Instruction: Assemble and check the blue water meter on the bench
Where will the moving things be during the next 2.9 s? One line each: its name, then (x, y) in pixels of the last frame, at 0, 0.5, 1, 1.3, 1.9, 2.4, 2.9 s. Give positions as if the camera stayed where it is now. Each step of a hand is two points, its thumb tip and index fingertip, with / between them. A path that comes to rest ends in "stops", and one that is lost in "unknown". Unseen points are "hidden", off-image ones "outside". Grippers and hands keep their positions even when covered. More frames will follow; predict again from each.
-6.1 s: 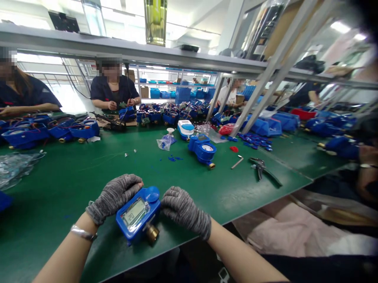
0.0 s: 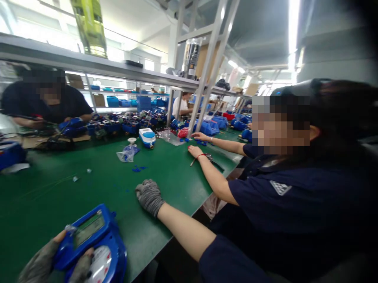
right hand: (136, 192)/(136, 191) (142, 189)/(140, 188) (139, 191)/(139, 192) (124, 224)/(123, 224) (117, 247)/(119, 243) (128, 200)/(126, 203) (127, 190)/(126, 190)

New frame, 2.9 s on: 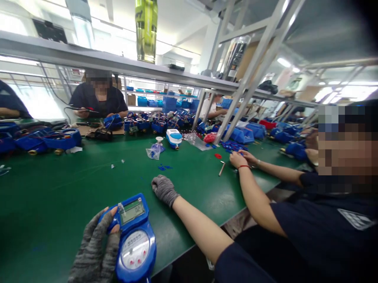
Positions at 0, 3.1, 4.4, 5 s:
blue water meter with LCD and brass fittings: (134, 238) (138, 230) (136, 230) (129, 234)
right hand: (154, 185)/(153, 185) (134, 227)/(131, 225) (128, 247)/(131, 246) (176, 169)/(176, 167)

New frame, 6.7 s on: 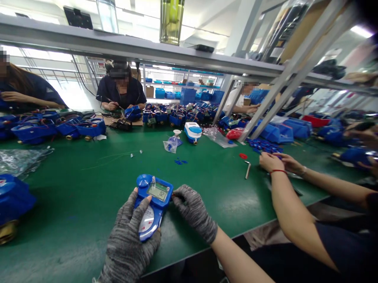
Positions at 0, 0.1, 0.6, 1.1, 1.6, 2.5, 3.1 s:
blue water meter with LCD and brass fittings: (151, 206) (151, 206) (151, 206) (151, 206) (155, 204) (151, 192) (152, 192)
left hand: (152, 223)/(148, 197) (152, 223)/(148, 197) (153, 222)/(147, 197) (152, 223)/(148, 199) (155, 217)/(148, 196) (141, 191)/(143, 186) (142, 179)/(141, 175)
right hand: (175, 197)/(172, 199) (175, 197)/(172, 198) (176, 203)/(172, 195) (168, 197)/(163, 197) (180, 182)/(178, 174) (189, 164)/(188, 164) (189, 168)/(190, 168)

